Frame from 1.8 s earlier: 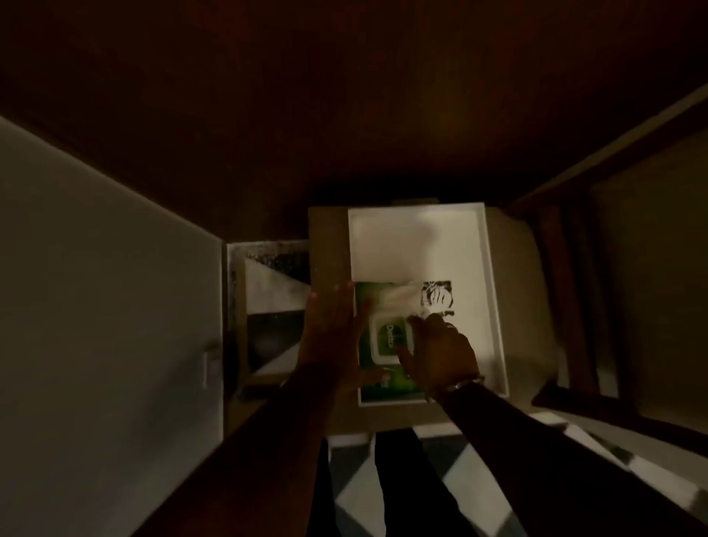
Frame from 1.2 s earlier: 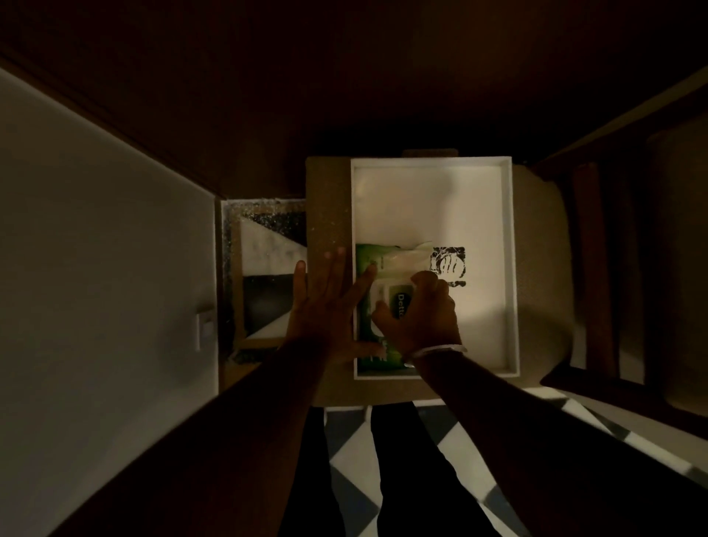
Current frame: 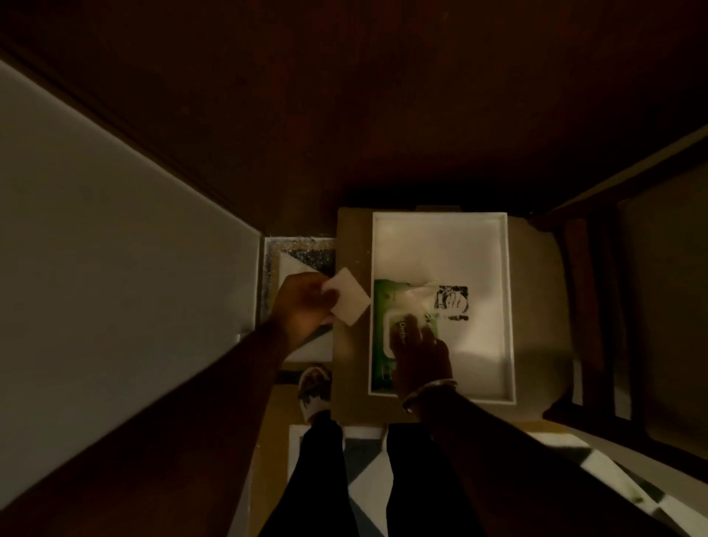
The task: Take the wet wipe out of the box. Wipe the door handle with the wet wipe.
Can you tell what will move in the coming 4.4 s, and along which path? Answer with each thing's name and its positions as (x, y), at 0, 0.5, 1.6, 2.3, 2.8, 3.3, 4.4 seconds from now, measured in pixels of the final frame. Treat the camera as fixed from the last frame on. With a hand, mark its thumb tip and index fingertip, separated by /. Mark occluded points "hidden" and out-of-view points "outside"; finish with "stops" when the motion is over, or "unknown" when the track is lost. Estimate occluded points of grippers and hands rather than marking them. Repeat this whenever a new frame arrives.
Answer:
white wet wipe: (347, 296) (215, 194) hidden outside outside outside outside
white flip lid of the green wipes pack: (402, 333) (409, 405) hidden hidden hidden hidden hidden
left hand: (333, 293)/(337, 290) (194, 174)/(204, 186) unknown
right hand: (398, 360)/(397, 321) (245, 181)/(258, 149) unknown

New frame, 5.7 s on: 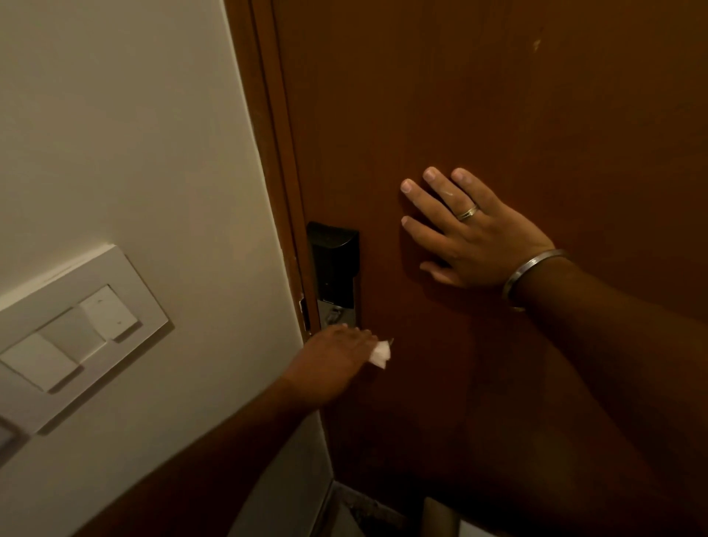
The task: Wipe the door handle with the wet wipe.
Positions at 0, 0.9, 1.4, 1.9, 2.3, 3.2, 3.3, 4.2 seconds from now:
white wet wipe: (379, 353) (397, 342) (341, 323) (342, 328) (340, 328) (362, 346) (351, 338) (334, 326)
left hand: (354, 364)/(368, 336) (389, 362)/(385, 352) (346, 333)/(337, 312) (344, 329)/(341, 324) (335, 332)/(339, 314) (337, 352)/(358, 327) (333, 346)/(354, 321) (322, 341)/(335, 314)

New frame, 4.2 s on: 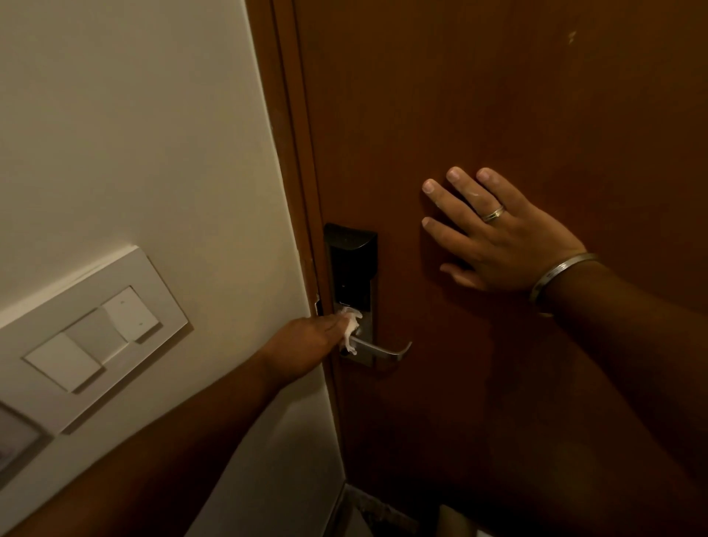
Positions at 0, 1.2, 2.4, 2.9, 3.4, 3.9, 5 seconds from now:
white wet wipe: (351, 329) (412, 359) (357, 336) (388, 358) (407, 332) (366, 338) (452, 385)
left hand: (339, 344)/(352, 316) (387, 389)/(403, 355) (338, 345)/(358, 332) (370, 359)/(391, 326) (416, 371)/(428, 322) (353, 348)/(373, 325) (453, 376)/(460, 364)
right hand: (444, 255)/(431, 200) (444, 253)/(431, 201) (443, 254)/(429, 201) (443, 253)/(430, 201) (443, 253)/(429, 202) (443, 253)/(429, 202) (485, 305)/(459, 267)

